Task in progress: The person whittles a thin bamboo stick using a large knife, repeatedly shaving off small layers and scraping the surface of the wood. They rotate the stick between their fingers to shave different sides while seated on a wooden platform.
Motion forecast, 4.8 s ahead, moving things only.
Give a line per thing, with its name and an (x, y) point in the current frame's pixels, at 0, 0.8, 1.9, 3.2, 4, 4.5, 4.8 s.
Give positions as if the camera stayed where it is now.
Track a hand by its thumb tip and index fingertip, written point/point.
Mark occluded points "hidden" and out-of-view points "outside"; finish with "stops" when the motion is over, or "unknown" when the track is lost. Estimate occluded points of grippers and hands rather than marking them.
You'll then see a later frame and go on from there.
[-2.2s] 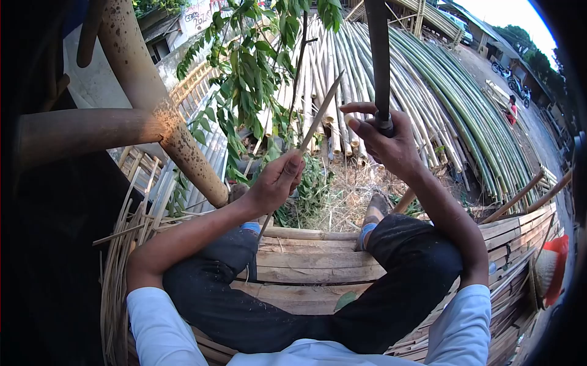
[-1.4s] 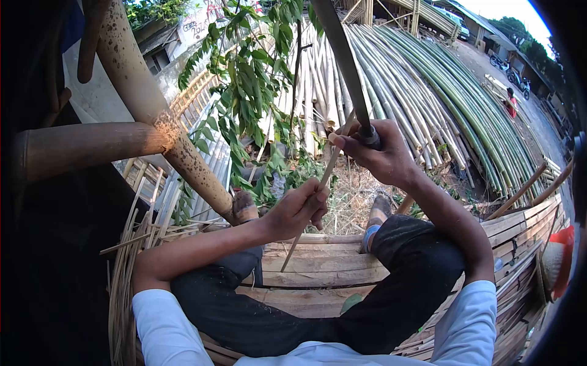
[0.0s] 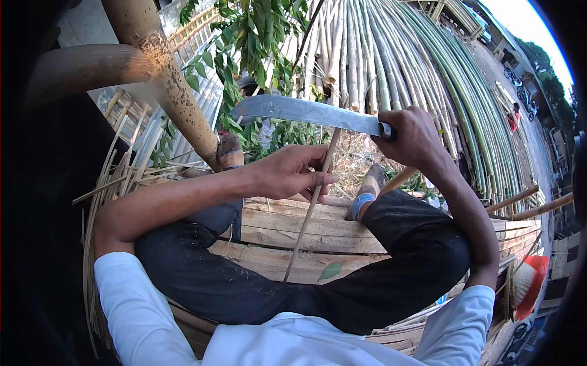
large steel knife with black handle: (314, 113) (307, 133) (292, 139) (304, 152) (323, 100) (302, 133) (309, 119)
thin bamboo stick: (312, 205) (314, 206) (309, 190) (302, 201) (303, 190) (299, 187) (302, 182)
left hand: (335, 177)/(328, 177) (332, 180)/(330, 181) (332, 164)/(332, 170) (330, 175)/(324, 181) (328, 165)/(324, 170) (330, 164)/(324, 169) (330, 148)/(328, 164)
right hand: (375, 133)/(382, 130) (377, 137)/(377, 133) (358, 148)/(363, 138) (373, 145)/(370, 136) (374, 131)/(377, 124) (368, 143)/(371, 137) (373, 136)/(375, 132)

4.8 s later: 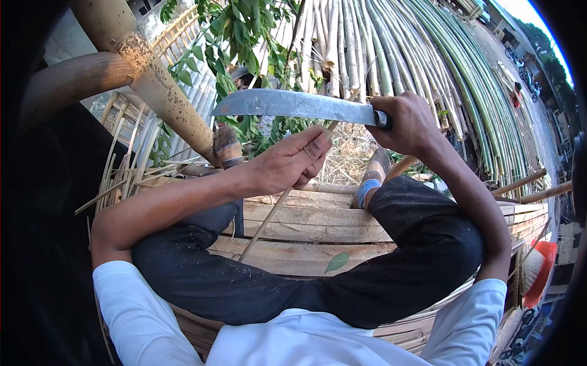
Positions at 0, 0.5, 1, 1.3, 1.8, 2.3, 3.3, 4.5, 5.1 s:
large steel knife with black handle: (303, 105) (358, 36) (271, 107) (274, 110) (292, 97) (287, 102) (308, 70) (288, 119) (300, 107)
thin bamboo stick: (297, 176) (291, 170) (298, 165) (298, 165) (294, 164) (294, 167) (288, 171) (284, 169) (284, 164)
left hand: (326, 137)/(325, 154) (324, 127)/(323, 143) (320, 115)/(324, 139) (324, 116)/(324, 140) (319, 112)/(318, 133) (322, 112)/(319, 135) (317, 116)/(316, 134) (319, 121)/(315, 146) (316, 112)/(325, 133)
right hand: (374, 121)/(376, 116) (377, 92)/(387, 107) (353, 118)/(357, 111) (359, 117)/(360, 111) (369, 108)/(371, 103) (364, 113)/(366, 107) (374, 103)/(377, 101) (364, 119)/(363, 110) (375, 114)/(377, 109)

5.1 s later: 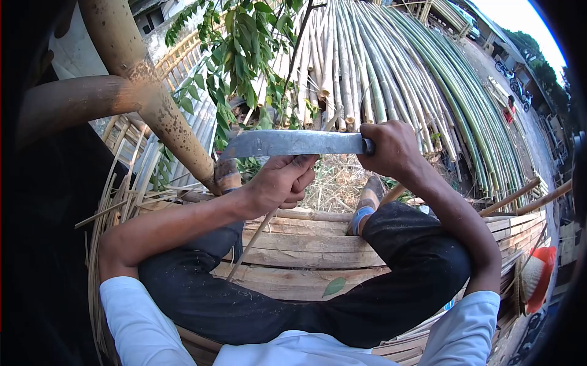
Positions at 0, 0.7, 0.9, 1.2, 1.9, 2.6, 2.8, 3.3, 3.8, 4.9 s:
large steel knife with black handle: (297, 142) (392, 84) (343, 85) (282, 139) (296, 143) (307, 116) (280, 160) (286, 161) (300, 144) (287, 144)
left hand: (311, 149)/(320, 168) (313, 145)/(312, 166) (308, 139)/(308, 159) (310, 143)/(310, 168) (310, 144)/(302, 173) (310, 141)/(310, 168) (317, 153)/(308, 176) (318, 158)/(299, 181) (309, 144)/(296, 172) (315, 149)/(319, 170)
right hand: (366, 147)/(368, 142) (393, 117)/(401, 134) (373, 129)/(378, 135) (348, 153)/(351, 143) (361, 148)/(363, 142) (358, 144)/(363, 139) (348, 163)/(350, 151) (358, 160)/(358, 148) (365, 148)/(368, 143) (353, 155)/(357, 148)

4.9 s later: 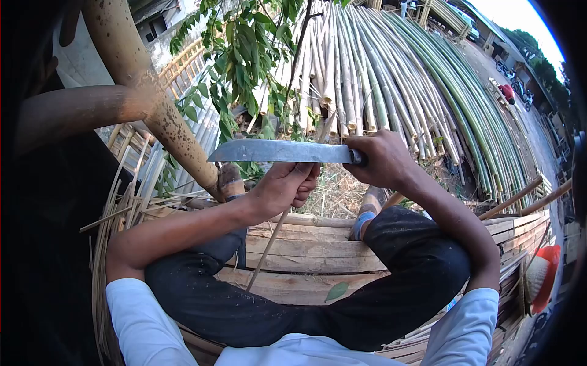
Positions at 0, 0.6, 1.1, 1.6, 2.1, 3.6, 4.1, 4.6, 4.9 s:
large steel knife with black handle: (286, 151) (290, 153) (321, 115) (368, 83) (300, 135) (314, 131) (387, 89) (303, 122) (276, 154)
thin bamboo stick: (291, 201) (288, 199) (281, 199) (289, 199) (288, 201) (279, 195) stops
left hand: (312, 156)/(317, 176) (311, 158)/(309, 178) (304, 149)/(306, 169) (311, 155)/(314, 176) (310, 153)/(321, 170) (309, 150)/(314, 157) (303, 151)/(307, 169) stops
right hand: (351, 161)/(354, 154) (357, 156)/(358, 149) (371, 142)/(375, 143) (383, 129)/(391, 140) (360, 154)/(360, 143) (373, 144)/(377, 145) (397, 128)/(402, 136) (361, 145)/(365, 137) (345, 162)/(351, 156)

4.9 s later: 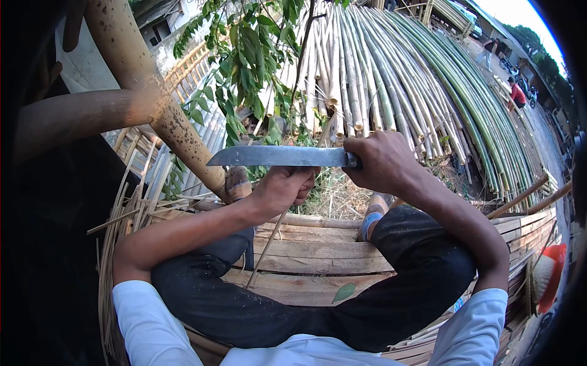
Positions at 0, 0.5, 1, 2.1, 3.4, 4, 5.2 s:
large steel knife with black handle: (283, 156) (298, 147) (383, 93) (301, 147) (369, 77) (292, 137) (391, 102)
thin bamboo stick: (291, 198) (280, 195) (284, 198) (281, 192) (299, 187) (292, 194) (281, 187)
left hand: (314, 159)/(316, 175) (314, 158)/(314, 166) (316, 155)/(312, 173) (309, 155)/(309, 166) (319, 158)/(331, 162) (315, 151)/(313, 165) (306, 153)/(303, 172)
right hand: (352, 163)/(357, 157) (367, 153)/(369, 149) (398, 128)/(405, 140) (372, 154)/(374, 151) (345, 122)/(340, 125) (353, 155)/(359, 149) (404, 137)/(412, 146)

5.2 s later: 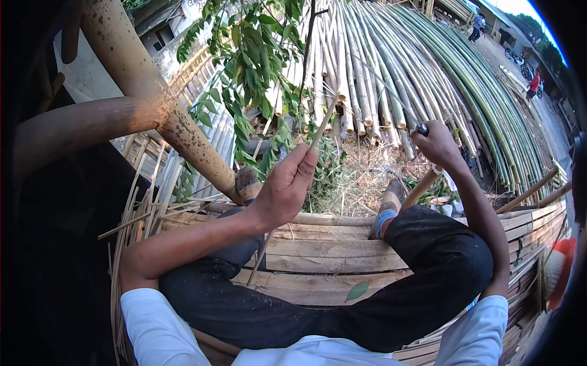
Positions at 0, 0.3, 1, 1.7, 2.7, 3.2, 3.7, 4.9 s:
large steel knife with black handle: (400, 96) (371, 88) (300, 148) (323, 134) (376, 79) (292, 142) (302, 143) (354, 104)
left hand: (315, 153)/(312, 172) (315, 151)/(317, 165) (330, 162)/(332, 168) (325, 158)/(324, 169) (314, 147)/(318, 164) (317, 153)/(323, 165) (316, 156)/(316, 152) (324, 159)/(320, 167)
right hand: (415, 131)/(422, 141) (402, 131)/(409, 138) (371, 156)/(371, 150) (385, 148)/(384, 143) (399, 124)/(405, 129) (366, 151)/(368, 143) (375, 149)/(376, 144) (384, 133)/(394, 136)

